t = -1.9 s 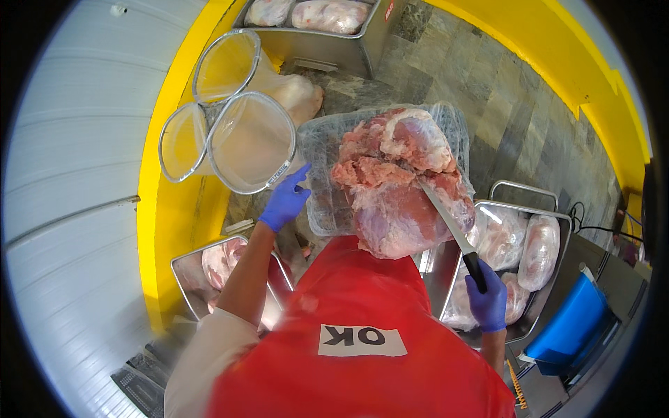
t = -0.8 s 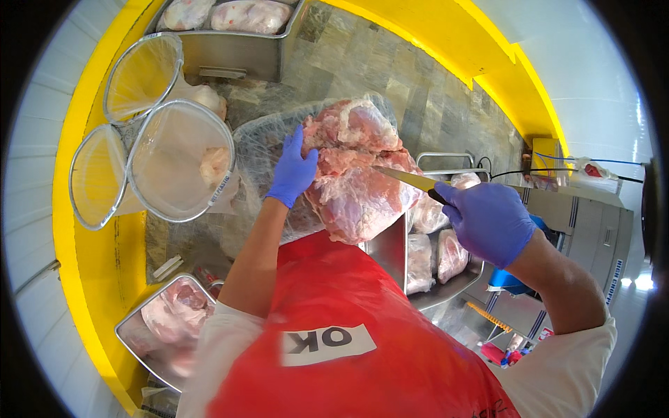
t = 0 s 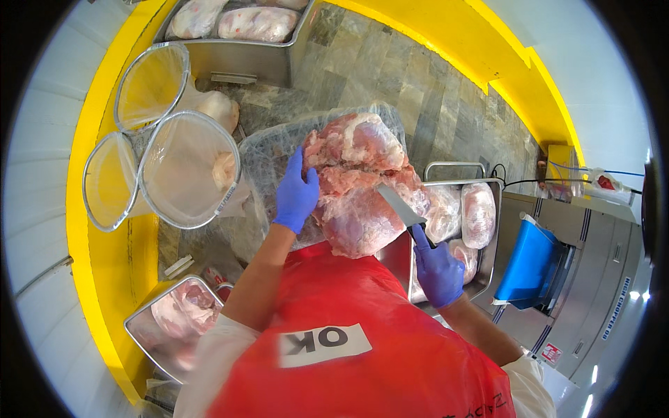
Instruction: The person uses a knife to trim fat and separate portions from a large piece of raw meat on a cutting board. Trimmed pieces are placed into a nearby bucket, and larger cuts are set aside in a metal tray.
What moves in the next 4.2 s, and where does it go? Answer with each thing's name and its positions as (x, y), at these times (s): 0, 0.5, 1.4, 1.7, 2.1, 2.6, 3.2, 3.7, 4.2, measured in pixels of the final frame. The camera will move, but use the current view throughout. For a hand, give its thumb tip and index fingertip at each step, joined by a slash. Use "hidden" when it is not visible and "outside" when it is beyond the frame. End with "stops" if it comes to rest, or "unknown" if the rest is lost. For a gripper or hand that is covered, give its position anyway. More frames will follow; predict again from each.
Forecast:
black-handled knife: (407, 213) (440, 207) (411, 211) (433, 204) (425, 171) (402, 201) (421, 187) (402, 195) (408, 209)
left hand: (312, 169)/(297, 146) (305, 167)/(290, 149) (303, 174)/(290, 157) (295, 174)/(285, 166) (292, 179)/(287, 176) (288, 178)/(286, 176) (292, 175)/(281, 171) (357, 171)/(343, 171) (259, 162)/(254, 163)
right hand: (421, 250)/(417, 226) (470, 237)/(463, 217) (428, 246)/(425, 222) (462, 232)/(453, 210) (457, 180)/(440, 171) (430, 233)/(423, 211) (450, 210)/(438, 189) (430, 226)/(425, 207) (430, 246)/(430, 225)

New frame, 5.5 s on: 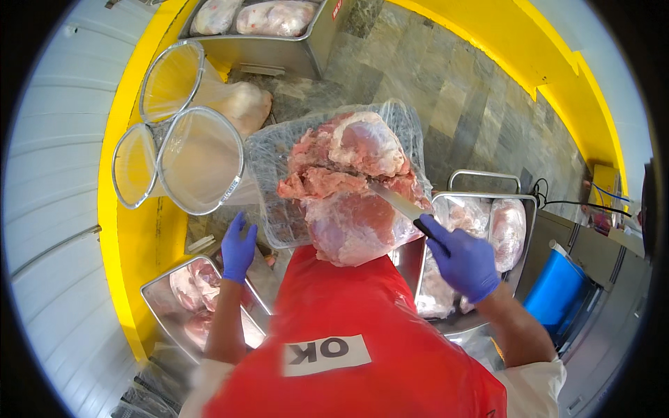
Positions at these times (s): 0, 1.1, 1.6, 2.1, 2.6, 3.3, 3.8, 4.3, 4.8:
black-handled knife: (409, 212) (413, 210) (435, 220) (411, 213) (435, 222) (431, 180) (419, 184) (415, 218) (444, 226)
left hand: (256, 226)/(242, 212) (266, 230)/(256, 218) (264, 223)/(254, 211) (262, 227)/(253, 216) (271, 219)/(262, 207) (262, 234)/(255, 225) (260, 230)/(254, 222) (258, 220)/(252, 210) (253, 218)/(246, 206)
right hand: (432, 245)/(426, 219) (434, 246)/(430, 222) (460, 257)/(454, 228) (431, 259)/(431, 236) (461, 266)/(459, 238) (481, 189)/(473, 176) (448, 195)/(442, 181) (429, 263)/(429, 240) (469, 262)/(464, 237)

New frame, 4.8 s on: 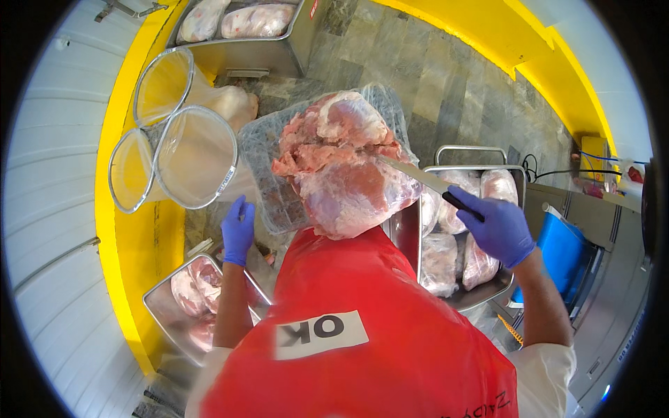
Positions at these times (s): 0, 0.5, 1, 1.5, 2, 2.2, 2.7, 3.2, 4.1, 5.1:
black-handled knife: (432, 183) (411, 172) (413, 189) (427, 145) (400, 164) (385, 163) (376, 159) (425, 159) (398, 177) (422, 201)
left hand: (250, 207)/(242, 197) (254, 222)/(246, 214) (250, 215)/(242, 206) (258, 227)/(250, 219) (260, 238)/(252, 231) (254, 229)/(246, 221) (259, 216)/(250, 206) (267, 213)/(257, 202) (324, 171)/(323, 164) (264, 134)/(260, 135)
right hand: (462, 215)/(452, 191) (435, 202)/(427, 179) (444, 226)/(437, 201) (475, 157)/(461, 142) (428, 191)/(416, 169) (412, 185)/(403, 166) (402, 188)/(396, 166) (433, 173)/(432, 159) (444, 217)/(433, 185) (452, 242)/(451, 212)

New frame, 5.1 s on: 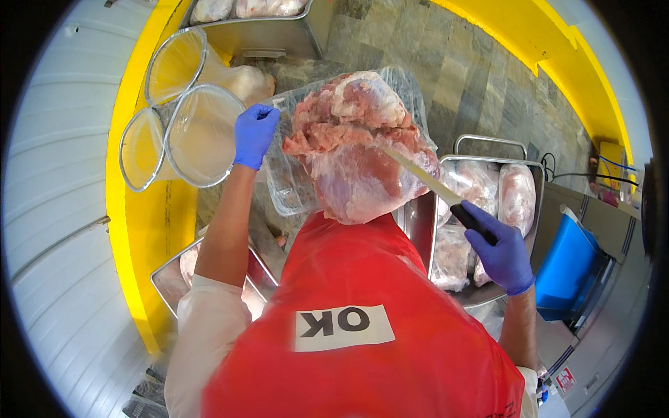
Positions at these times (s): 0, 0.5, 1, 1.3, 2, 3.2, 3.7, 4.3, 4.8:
black-handled knife: (439, 189) (433, 151) (425, 171) (436, 163) (430, 115) (420, 125) (428, 157) (433, 166) (423, 165)
left hand: (277, 112)/(273, 113) (284, 120)/(272, 107) (319, 141)/(312, 120) (309, 144)/(293, 120) (315, 137)/(296, 124) (319, 144)/(300, 128) (318, 141)/(297, 123) (311, 141)/(294, 124) (311, 139)/(292, 124)
right hand: (468, 235)/(469, 203) (464, 174)/(461, 161) (444, 211)/(444, 184) (462, 198)/(457, 172) (463, 110)/(454, 108) (458, 126)/(457, 124) (451, 191)/(446, 163) (460, 207)/(453, 174) (443, 199)/(440, 175)

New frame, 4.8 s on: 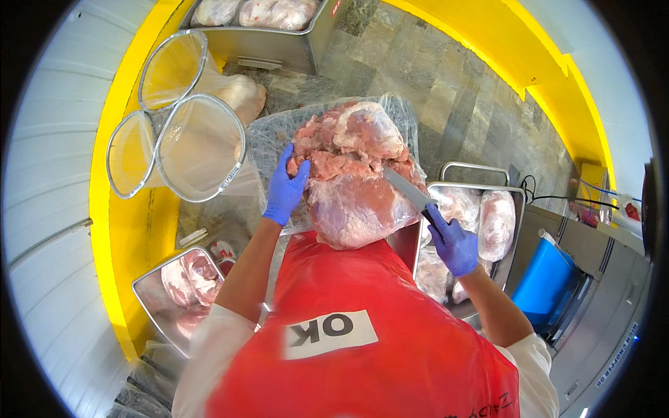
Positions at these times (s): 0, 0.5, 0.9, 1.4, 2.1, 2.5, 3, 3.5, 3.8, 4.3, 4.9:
black-handled knife: (414, 195) (394, 184) (396, 183) (435, 199) (410, 189) (423, 188) (401, 162) (419, 190) (415, 196) (407, 179) (410, 169)
left hand: (306, 163)/(288, 145) (337, 178)/(329, 145) (359, 176)/(364, 151) (344, 190)/(349, 178) (342, 148)/(340, 145) (304, 150)/(299, 136) (319, 167)/(299, 142) (318, 168)/(298, 143) (313, 167)/(296, 141) (304, 169)/(288, 142) (306, 170)/(283, 144)
right hand: (430, 227)/(430, 206) (420, 218)/(418, 199) (423, 215)/(421, 197) (462, 233)/(457, 208) (436, 228)/(431, 201) (458, 225)/(459, 200) (439, 167)/(445, 163) (441, 224)/(441, 199) (437, 236)/(437, 209) (435, 208)/(428, 186) (437, 189)/(428, 170)

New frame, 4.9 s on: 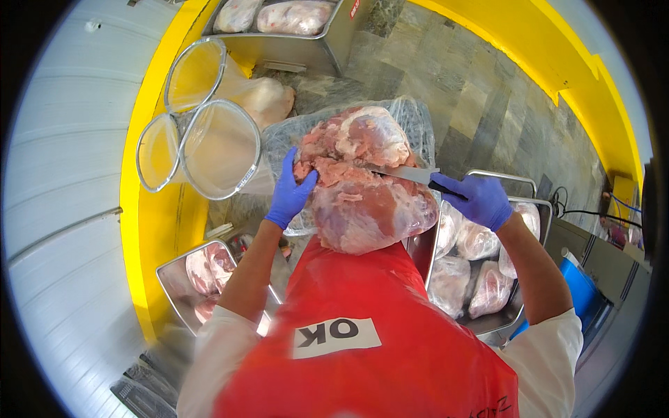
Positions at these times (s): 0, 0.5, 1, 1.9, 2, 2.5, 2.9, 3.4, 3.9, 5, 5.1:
black-handled knife: (417, 177) (395, 178) (389, 177) (408, 207) (410, 195) (387, 172) (379, 190) (380, 184) (398, 198) (420, 191) (417, 180)
left hand: (315, 175)/(294, 148) (289, 171)/(272, 150) (312, 163)/(308, 154) (273, 161)/(268, 162) (276, 189)/(269, 183) (327, 207)/(308, 187) (304, 192)/(287, 179) (329, 155)/(315, 160) (279, 173)/(277, 171) (334, 190)/(325, 178) (331, 192)/(323, 184)
right hand: (446, 199)/(436, 179) (424, 202)/(415, 179) (424, 205)/(418, 182) (436, 244)/(436, 217) (436, 226)/(433, 200) (413, 179)/(409, 170) (406, 231)/(403, 202) (408, 219)/(403, 191) (428, 236)/(423, 208) (448, 218)/(444, 194) (449, 203)/(443, 181)

